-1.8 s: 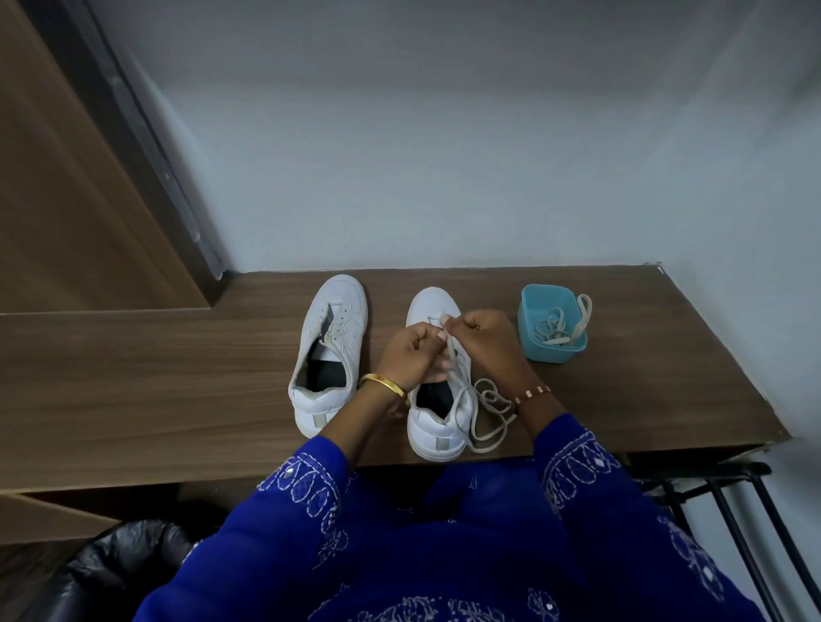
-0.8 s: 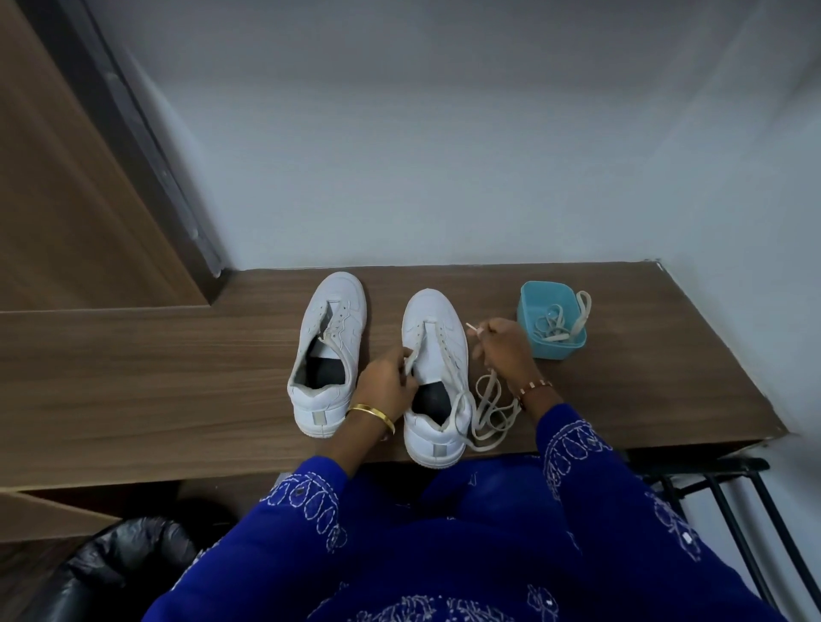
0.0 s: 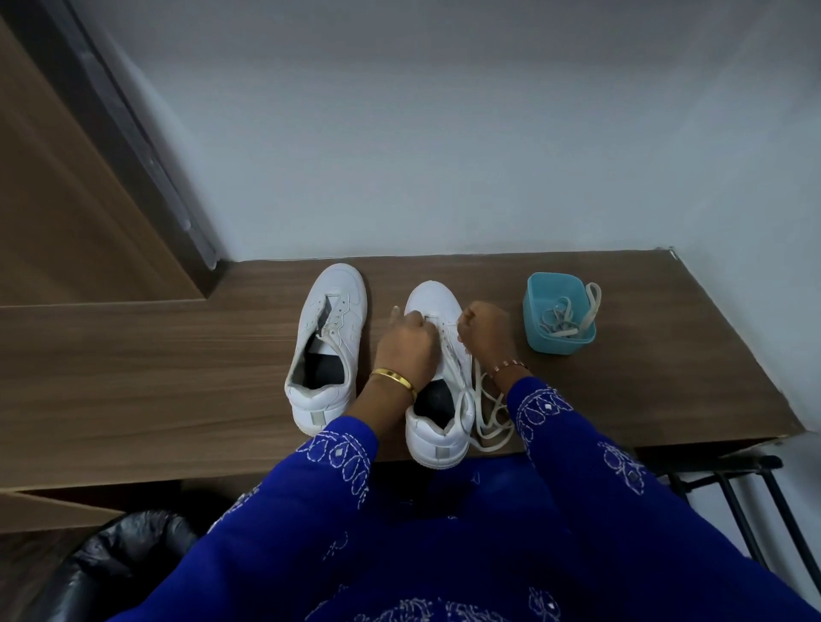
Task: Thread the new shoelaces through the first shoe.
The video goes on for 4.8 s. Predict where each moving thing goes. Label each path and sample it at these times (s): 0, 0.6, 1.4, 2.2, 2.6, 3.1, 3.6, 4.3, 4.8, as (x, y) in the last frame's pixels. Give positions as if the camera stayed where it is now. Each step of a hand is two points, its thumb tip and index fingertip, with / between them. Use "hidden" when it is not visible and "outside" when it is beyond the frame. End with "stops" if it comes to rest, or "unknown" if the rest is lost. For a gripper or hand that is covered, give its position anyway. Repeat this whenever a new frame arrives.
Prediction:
off-white shoelace: (490, 413) (490, 415) (491, 410) (491, 409) (487, 412) (490, 412) (484, 384) (482, 396) (481, 355)
left hand: (427, 339)/(427, 333) (423, 348)/(439, 325) (420, 322)/(419, 320) (406, 289)/(410, 295) (407, 307)/(409, 319) (407, 323)/(420, 322) (434, 360)/(420, 329) stops
right hand: (469, 318)/(463, 326) (460, 319)/(451, 323) (449, 325)/(446, 328) (459, 331)/(465, 328) (442, 320)/(424, 311) (430, 313)/(435, 319) (499, 144)/(500, 153) (433, 328)/(449, 340) (516, 169)/(513, 174)

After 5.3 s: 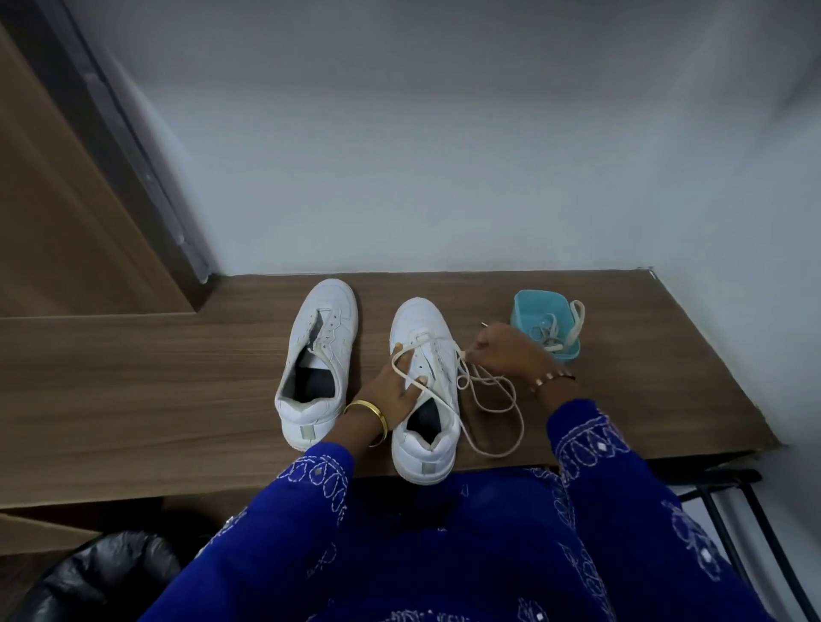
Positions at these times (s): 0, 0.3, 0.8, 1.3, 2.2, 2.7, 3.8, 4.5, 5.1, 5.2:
off-white shoelace: (480, 390) (466, 420) (460, 393) (487, 340) (462, 336) (458, 331) (403, 313) (426, 323) (431, 326) (429, 332)
left hand: (422, 378)/(410, 343) (423, 375)/(410, 343) (423, 376)/(411, 342) (403, 363)/(397, 367) (368, 276)/(384, 290) (393, 316)/(357, 294) (349, 292)/(364, 296) (369, 278)/(384, 287) (334, 248)/(344, 261) (332, 240)/(340, 247)
right hand: (463, 353)/(487, 370) (426, 362)/(442, 368) (461, 373)/(466, 380) (484, 206)/(481, 223) (456, 159)/(504, 190) (456, 207)/(463, 236) (421, 358)/(426, 349) (440, 297)/(444, 321) (463, 281)/(474, 295) (471, 286)/(484, 296)

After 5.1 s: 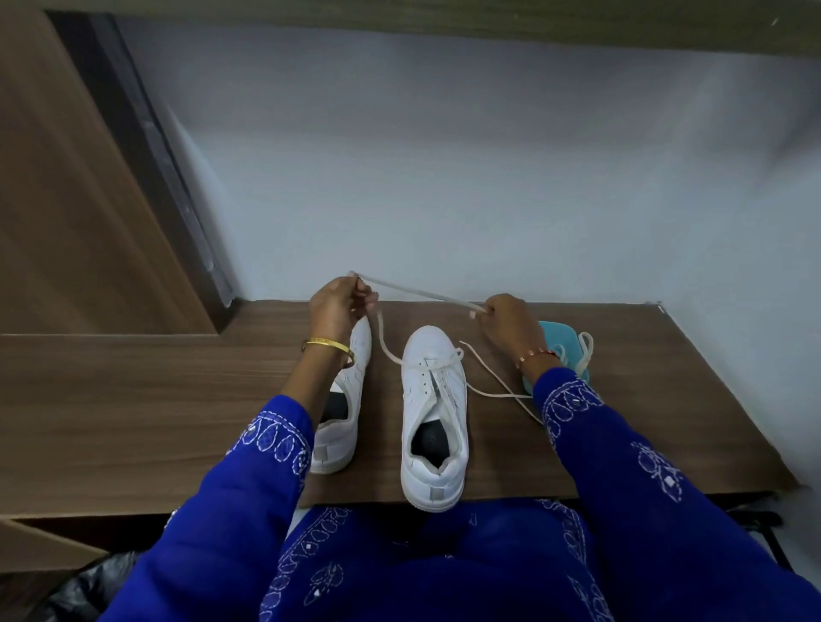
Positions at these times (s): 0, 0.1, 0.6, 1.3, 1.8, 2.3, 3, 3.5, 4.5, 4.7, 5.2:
off-white shoelace: (443, 353) (440, 358) (444, 360) (450, 356) (457, 344) (436, 348) (397, 358) stops
left hand: (353, 276)/(362, 288) (352, 270)/(359, 275) (378, 352)/(385, 349) (416, 384)/(421, 361) (403, 353)/(399, 360) (401, 356)/(398, 360) (447, 404)/(419, 368) (410, 387)/(412, 366) (402, 382)/(406, 373) (403, 382)/(406, 365) (403, 381)/(407, 361)
right hand: (474, 310)/(484, 324) (482, 315)/(493, 325) (461, 325)/(464, 337) (479, 348)/(472, 348) (472, 347)/(468, 348) (442, 355)/(447, 357) (427, 348)/(438, 357) (420, 342)/(428, 346) (418, 350)/(421, 351) (425, 345)/(431, 352) (415, 349)/(421, 346)

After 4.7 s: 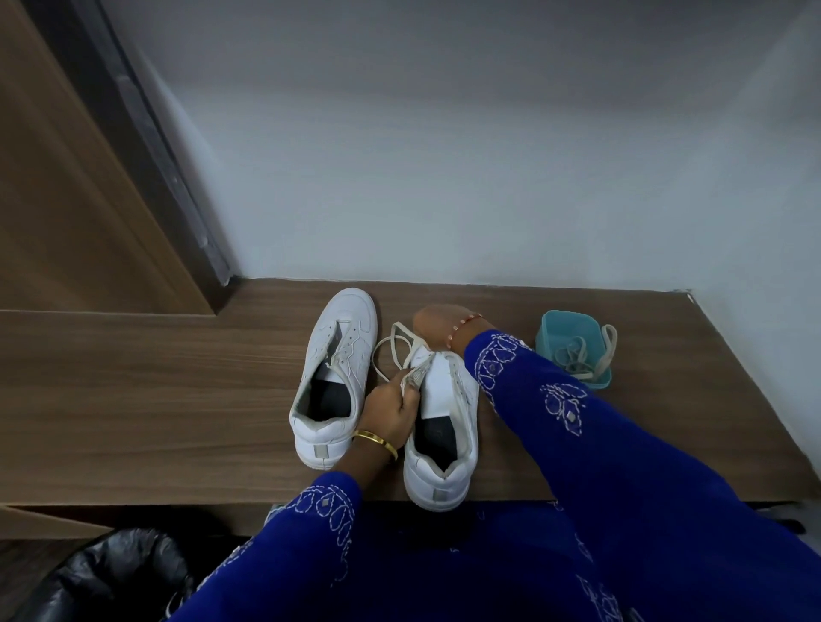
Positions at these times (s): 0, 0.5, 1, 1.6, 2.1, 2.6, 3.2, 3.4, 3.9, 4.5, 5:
off-white shoelace: (400, 350) (404, 348) (402, 350) (410, 349) (413, 352) (496, 374) (520, 389) (469, 364) (522, 416) (485, 461) (485, 439)
left hand: (410, 379)/(414, 358) (411, 379)/(415, 354) (410, 380)/(414, 358) (411, 380)/(411, 373) (411, 379)/(413, 357) (412, 373)/(414, 360) (411, 378)/(414, 357) (414, 376)/(416, 374) (410, 380)/(412, 389) (411, 378)/(412, 385) (413, 379)/(415, 381)
right hand: (435, 335)/(441, 344) (424, 339)/(430, 336) (429, 337)/(431, 344) (439, 348)/(445, 346) (448, 355)/(452, 363) (534, 287)/(554, 311) (453, 359)/(454, 373) (451, 306)/(451, 319) (470, 368)/(486, 385) (439, 352)/(447, 373) (457, 371)/(467, 386)

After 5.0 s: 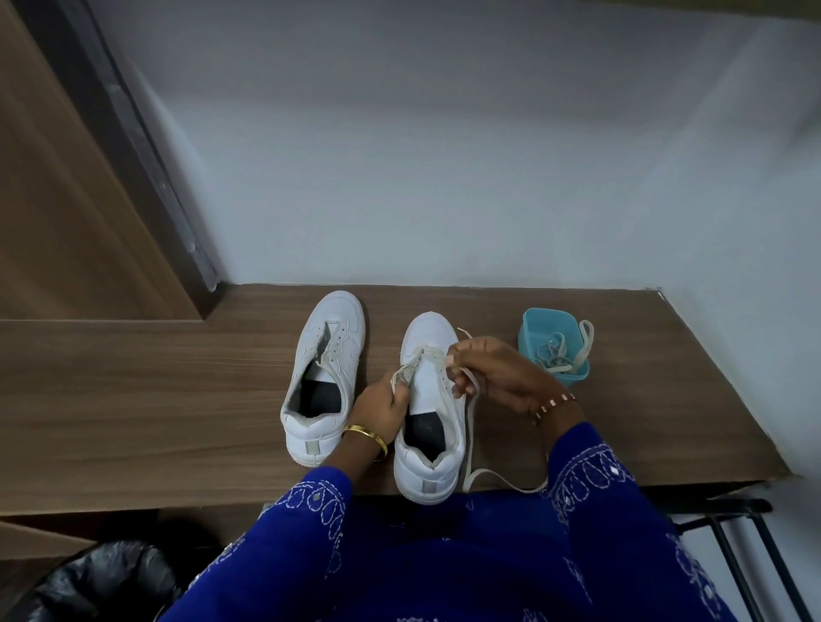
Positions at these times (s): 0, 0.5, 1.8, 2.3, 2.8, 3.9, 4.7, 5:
off-white shoelace: (471, 426) (488, 431) (489, 383) (498, 384) (483, 445) (460, 324) (475, 359) (477, 361)
left hand: (401, 375)/(403, 377) (415, 387)/(417, 355) (399, 372)/(407, 364) (406, 387)/(409, 356) (441, 432)/(457, 416) (361, 199)/(378, 211) (421, 358)/(427, 350) (390, 342)/(394, 349)
right hand: (443, 363)/(453, 376) (457, 387)/(471, 398) (410, 387)/(417, 396) (465, 384)/(454, 360) (478, 361)/(477, 370) (533, 244)/(528, 223) (514, 349)/(516, 332) (522, 387)/(526, 368)

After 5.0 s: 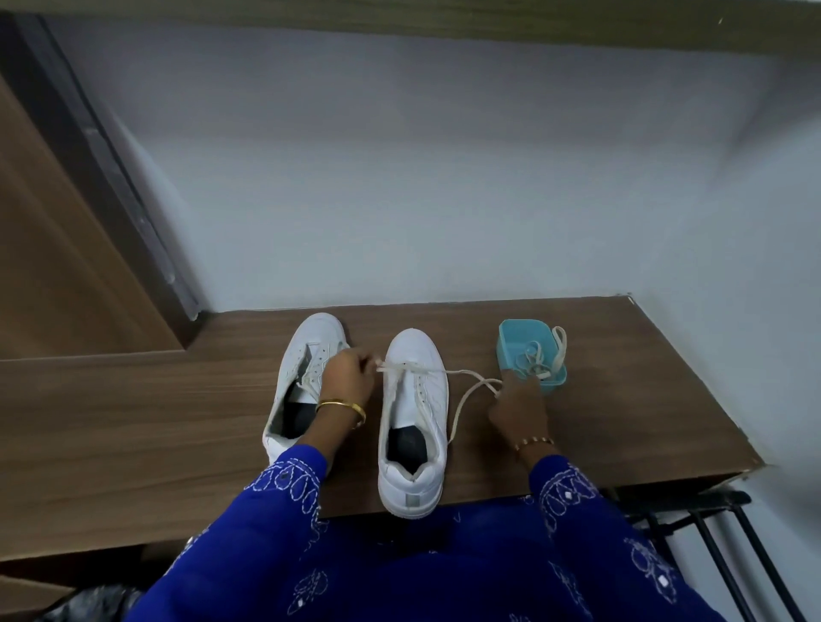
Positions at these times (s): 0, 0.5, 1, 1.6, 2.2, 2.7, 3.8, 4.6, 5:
white sneaker: (413, 421) (414, 421) (413, 421) (414, 422) (422, 443) stops
off-white shoelace: (455, 373) (452, 375) (452, 375) (415, 372) (421, 395) (465, 383) (412, 393) (409, 387) (370, 391)
left hand: (370, 360)/(375, 366) (387, 376)/(393, 367) (366, 374)/(370, 372) (397, 373)/(394, 363) (402, 396)/(401, 401) (401, 359)/(397, 371) (392, 399)/(398, 393) (391, 386)/(397, 390) (293, 330)/(305, 331)
right hand: (501, 396)/(505, 377) (456, 426)/(457, 430) (463, 459)/(466, 457) (436, 381)/(433, 384) (440, 399)/(435, 400) (436, 402)/(429, 404) (426, 394)/(426, 408) (413, 406)/(424, 405) (419, 409)/(428, 405)

